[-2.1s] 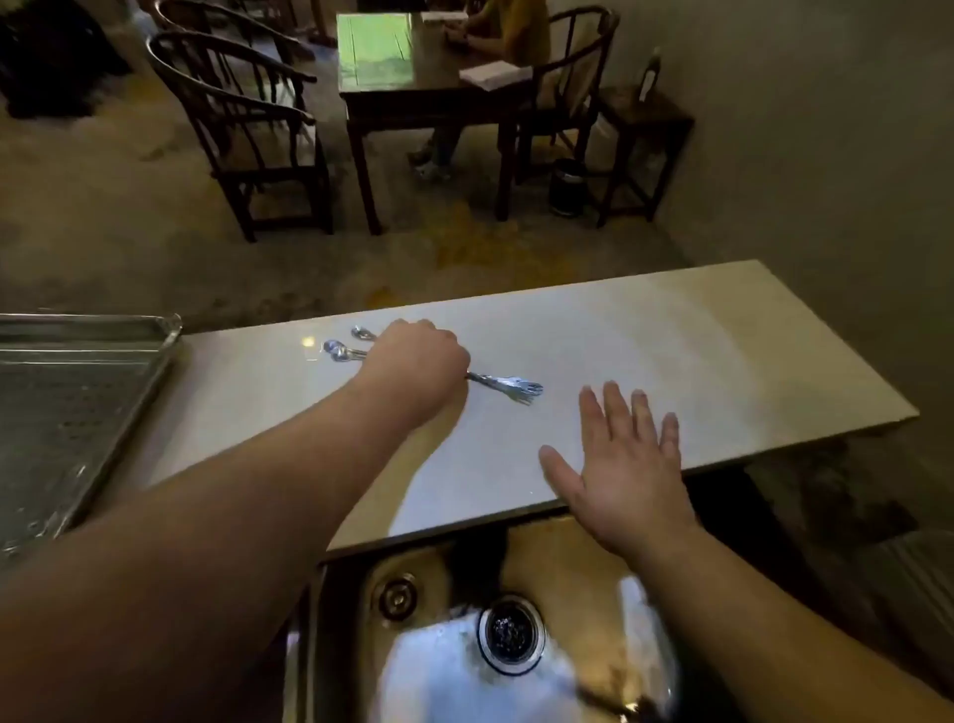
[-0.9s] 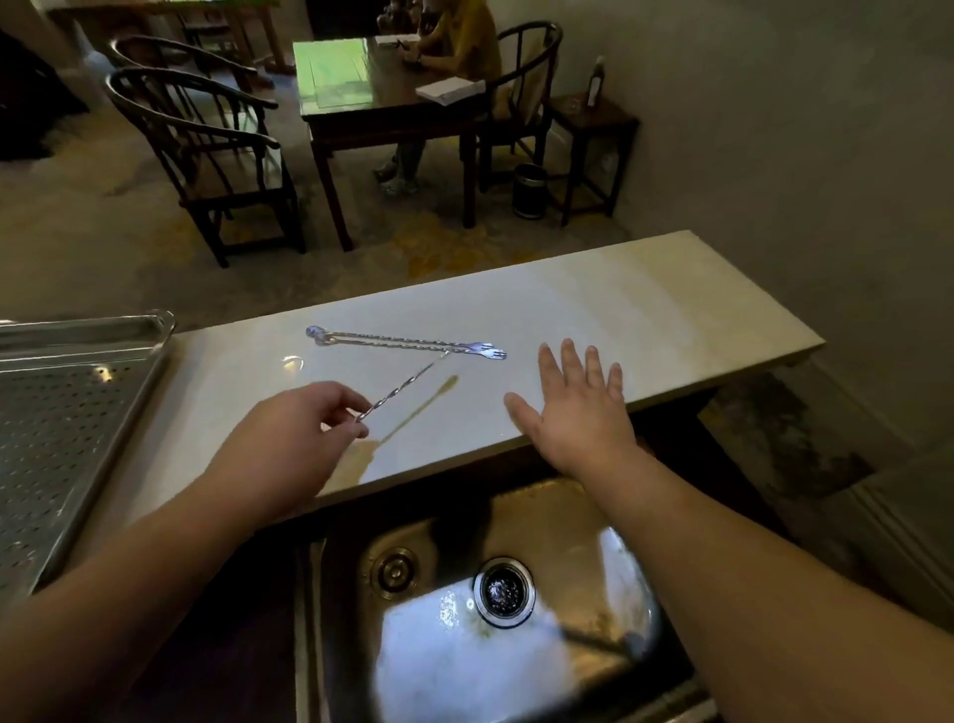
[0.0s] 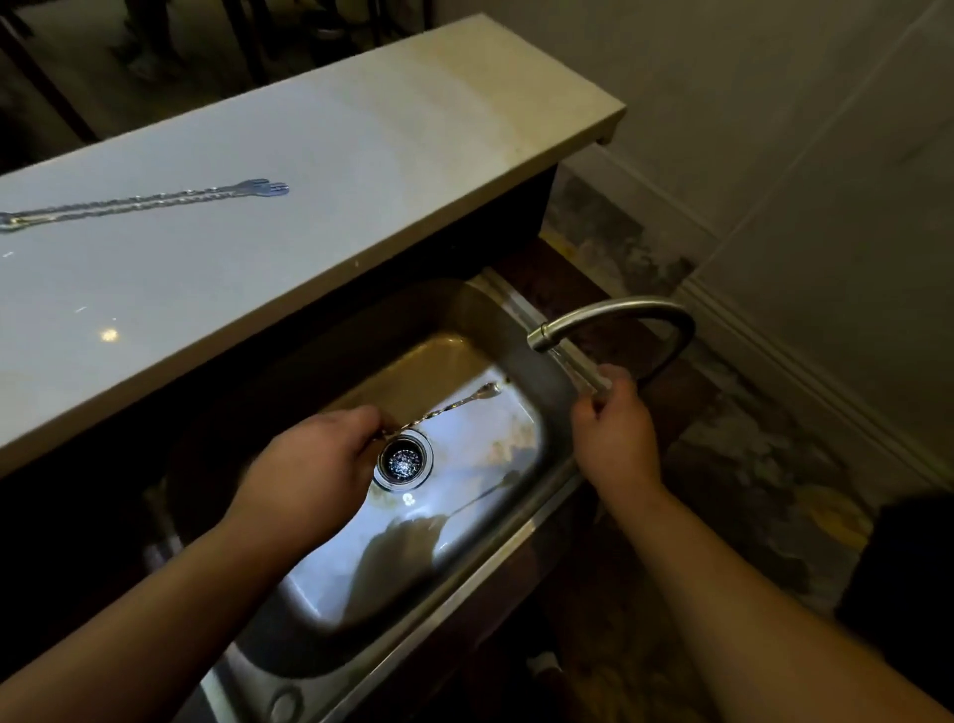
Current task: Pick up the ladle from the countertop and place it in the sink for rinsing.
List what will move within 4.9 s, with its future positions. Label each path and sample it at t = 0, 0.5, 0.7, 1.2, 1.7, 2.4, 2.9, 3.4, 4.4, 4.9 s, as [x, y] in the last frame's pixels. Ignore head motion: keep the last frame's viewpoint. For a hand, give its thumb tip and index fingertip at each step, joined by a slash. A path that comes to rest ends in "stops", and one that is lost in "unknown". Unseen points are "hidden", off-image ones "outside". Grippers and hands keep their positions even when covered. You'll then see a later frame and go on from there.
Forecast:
left hand: [382, 448]/[393, 428] [384, 436]/[394, 419] [387, 434]/[392, 422] [383, 451]/[375, 444] [395, 432]/[379, 435] [396, 435]/[371, 436] [402, 435]/[386, 427] [400, 432]/[378, 430] [402, 431]/[387, 435] [380, 449]/[373, 462]
right hand: [583, 397]/[590, 376] [492, 370]/[478, 387] [479, 373]/[452, 390] [473, 386]/[457, 391] [475, 375]/[457, 384] [470, 386]/[463, 379] [479, 385]/[463, 385] [483, 370]/[462, 379] [478, 379]/[461, 381] [445, 349]/[453, 311]

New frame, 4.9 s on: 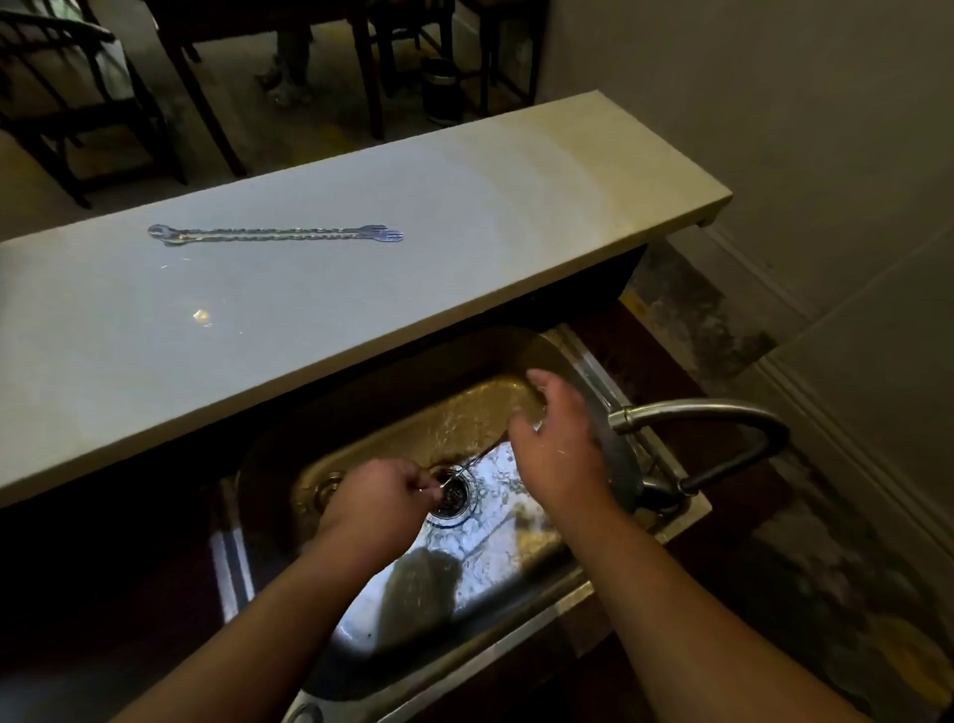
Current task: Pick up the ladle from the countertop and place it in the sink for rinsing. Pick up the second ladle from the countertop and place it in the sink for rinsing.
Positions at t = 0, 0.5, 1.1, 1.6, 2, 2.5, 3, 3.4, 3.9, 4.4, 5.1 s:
twisted steel bar spoon: [444, 483] [378, 544] [389, 566] stops
twisted steel bar spoon: [271, 231] [271, 231] [271, 231] [271, 231] [271, 231] [282, 234] [260, 231] [222, 328] [409, 457] [460, 467] [454, 468]
left hand: [438, 490]/[430, 503] [359, 533]/[364, 541] [374, 571]/[369, 577] [346, 445]/[347, 477] [246, 215]/[253, 203] [270, 218]/[268, 238] [238, 213]/[245, 225] [221, 306]/[217, 289] [422, 457]/[425, 438] [475, 473]/[481, 461] [479, 466]/[466, 460]
right hand: [518, 407]/[531, 370] [402, 335]/[410, 299] [403, 345]/[405, 297] [400, 353]/[404, 305] [391, 338]/[394, 286] [398, 343]/[395, 286] [398, 348]/[399, 296] [396, 337]/[400, 290] [523, 442]/[509, 430] [554, 436]/[541, 436] [548, 435]/[533, 434]

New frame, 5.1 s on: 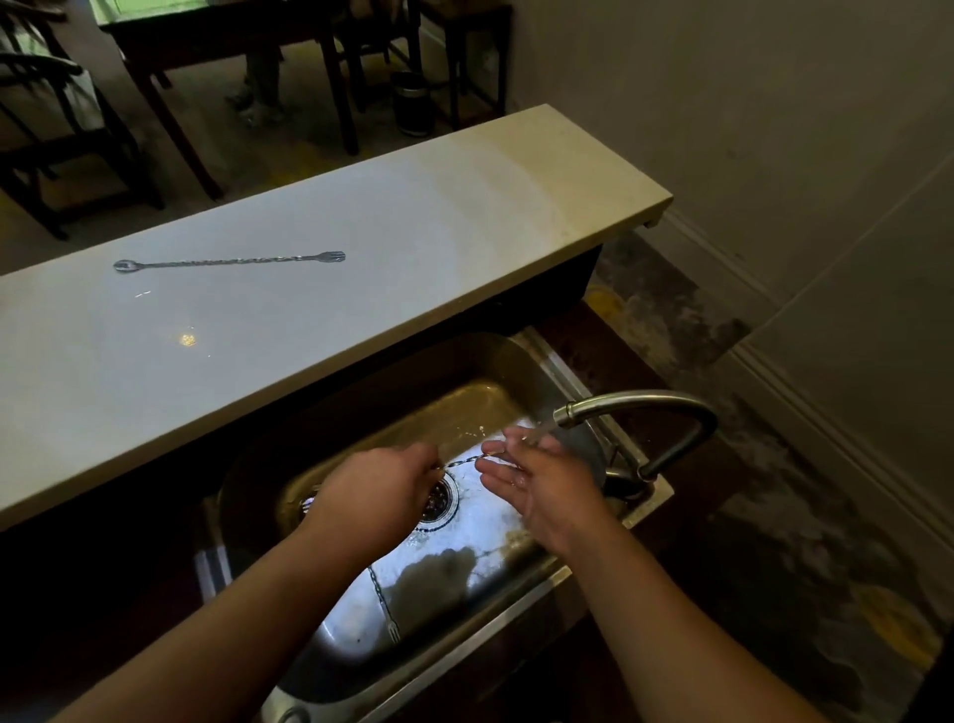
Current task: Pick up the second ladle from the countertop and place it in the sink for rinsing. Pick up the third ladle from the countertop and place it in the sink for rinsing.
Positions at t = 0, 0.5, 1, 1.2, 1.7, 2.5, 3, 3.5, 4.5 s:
twisted steel bar spoon: [422, 471] [421, 472] [423, 468] [423, 469] [421, 469] [424, 472] [416, 474] [394, 513] [393, 541]
left hand: [442, 467]/[432, 463] [419, 494]/[409, 488] [444, 464]/[429, 457] [439, 463]/[426, 461] [437, 465]/[420, 467] [447, 469]/[439, 461] [424, 462]/[418, 475] [394, 501]/[387, 525] [365, 493]/[361, 520]
right hand: [509, 434]/[496, 434] [505, 432]/[497, 431] [511, 436]/[497, 437] [513, 434]/[502, 427] [522, 422]/[499, 436] [519, 434]/[499, 445] [500, 413]/[497, 421] [364, 329]/[374, 289] [374, 345]/[376, 312]

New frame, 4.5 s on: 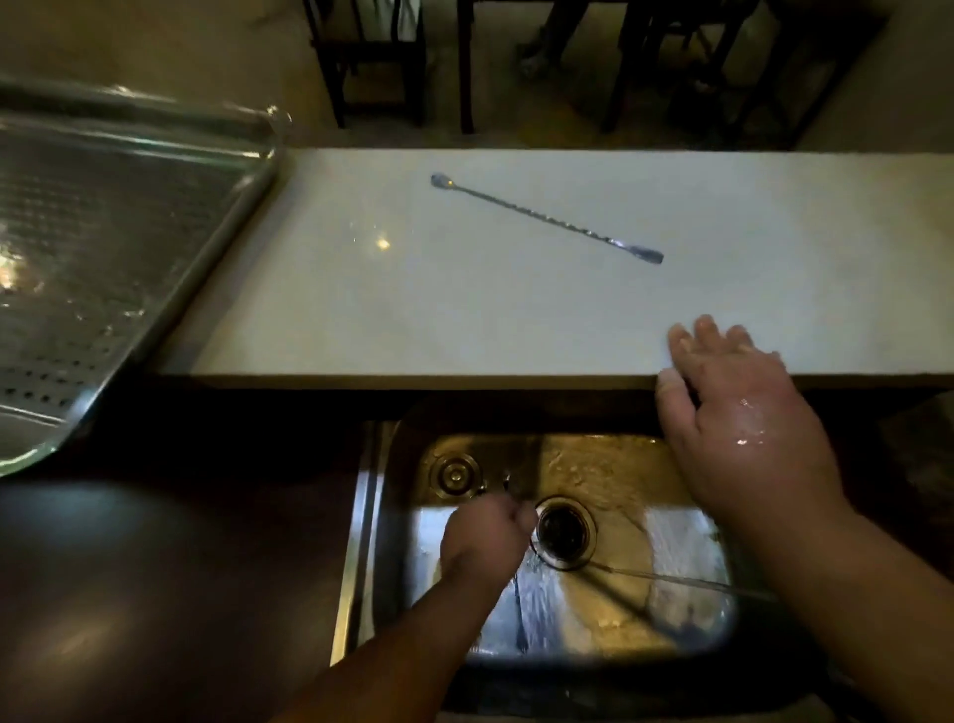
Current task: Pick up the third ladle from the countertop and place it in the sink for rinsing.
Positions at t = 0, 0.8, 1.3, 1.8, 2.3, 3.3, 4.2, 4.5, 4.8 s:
twisted steel bar spoon: [546, 218] [553, 207] [501, 245] [651, 578] [660, 566] [655, 555] stops
left hand: [531, 505]/[512, 527] [530, 198]/[534, 224] [529, 202]/[538, 215] [668, 592]/[677, 585] [677, 583]/[676, 563] [690, 576]/[678, 556] [670, 574]/[673, 547] [671, 560]/[647, 540] [667, 573]/[658, 546]
right hand: [671, 382]/[679, 339] [678, 367]/[680, 313] [695, 345]/[685, 309] [716, 607]/[732, 574] [775, 556]/[730, 551] [776, 560]/[733, 553] [766, 564]/[740, 547] [791, 561]/[742, 562] [787, 575]/[743, 557]

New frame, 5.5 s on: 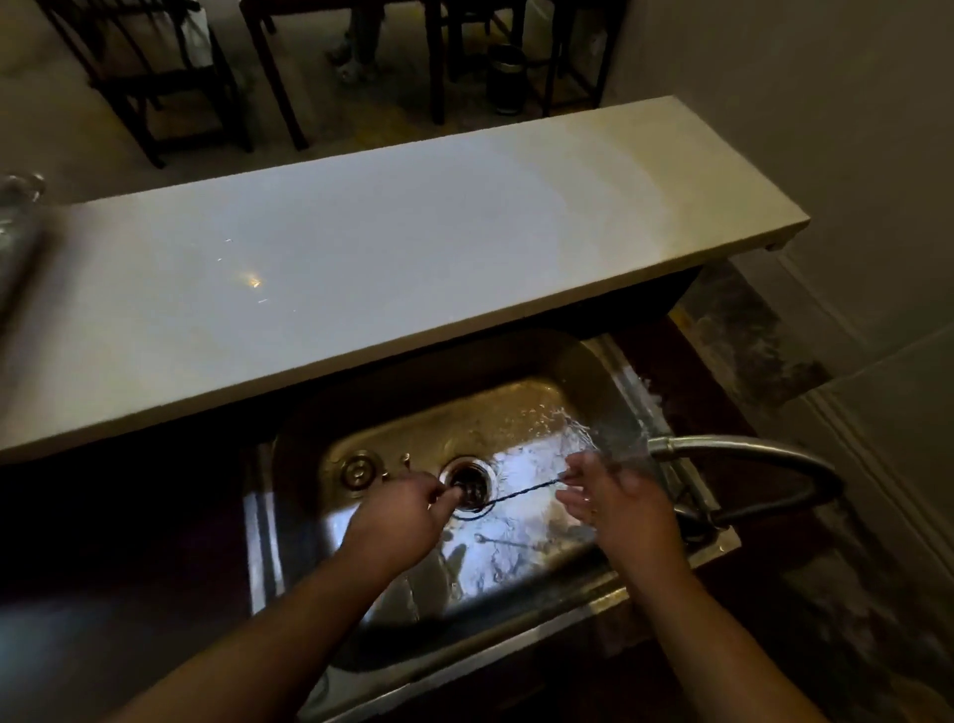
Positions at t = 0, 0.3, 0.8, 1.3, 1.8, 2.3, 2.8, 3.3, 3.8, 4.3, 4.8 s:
twisted steel bar spoon: [402, 560] [402, 560] [412, 531] [396, 529] [442, 461] [501, 464] [497, 457] [513, 467] [500, 464] [500, 467] [498, 474]
twisted steel bar spoon: [432, 536] [432, 536] [417, 527] [401, 526] [443, 463] [498, 466] [494, 461] [510, 469] [498, 466] [498, 468] [496, 475]
twisted steel bar spoon: [555, 482] [572, 479] [562, 475] [568, 481] [552, 467] [554, 466] [500, 461] [515, 469] [502, 465] [503, 468] [500, 475]
left hand: [458, 491]/[443, 495] [427, 524]/[383, 530] [411, 541]/[406, 540] [400, 530]/[393, 528] [438, 481]/[423, 481] [510, 474]/[493, 466] [518, 464]/[504, 454] [521, 474]/[507, 464] [504, 474]/[497, 462] [503, 469]/[477, 474] [507, 483]/[492, 477]
right hand: [586, 454]/[567, 465] [579, 462]/[553, 473] [576, 455]/[549, 464] [576, 456]/[556, 475] [551, 451]/[532, 450] [616, 439]/[591, 432] [582, 447]/[568, 459] [591, 451]/[594, 460] [590, 430]/[575, 452] stops

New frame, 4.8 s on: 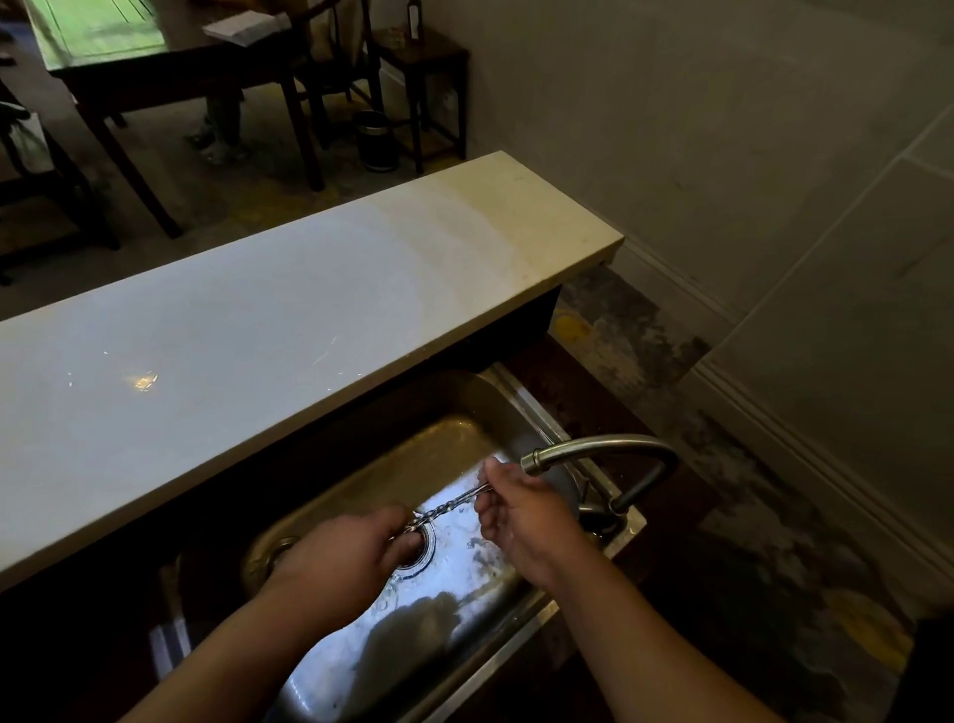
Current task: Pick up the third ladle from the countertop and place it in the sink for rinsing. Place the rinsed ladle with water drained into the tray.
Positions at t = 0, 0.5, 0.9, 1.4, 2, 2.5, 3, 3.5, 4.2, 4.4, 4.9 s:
twisted steel bar spoon: [405, 526] [410, 525] [403, 523] [406, 530] [382, 521] [369, 517] [263, 367] outside hidden outside outside
twisted steel bar spoon: [407, 528] [411, 527] [404, 524] [407, 531] [384, 523] [371, 518] [270, 365] outside outside hidden outside
twisted steel bar spoon: [410, 526] [414, 525] [407, 523] [410, 530] [387, 523] [374, 518] [274, 364] outside outside hidden outside
left hand: [416, 533]/[404, 531] [418, 529]/[398, 535] [414, 529]/[401, 524] [421, 534]/[402, 538] [407, 517]/[388, 521] [386, 501]/[370, 525] [276, 360]/[294, 372] outside unknown
right hand: [482, 464]/[476, 485] [489, 480]/[480, 489] [483, 473]/[475, 491] [493, 483]/[481, 497] [556, 493]/[560, 480] [424, 569]/[419, 551] [285, 445]/[260, 462] outside outside outside outside

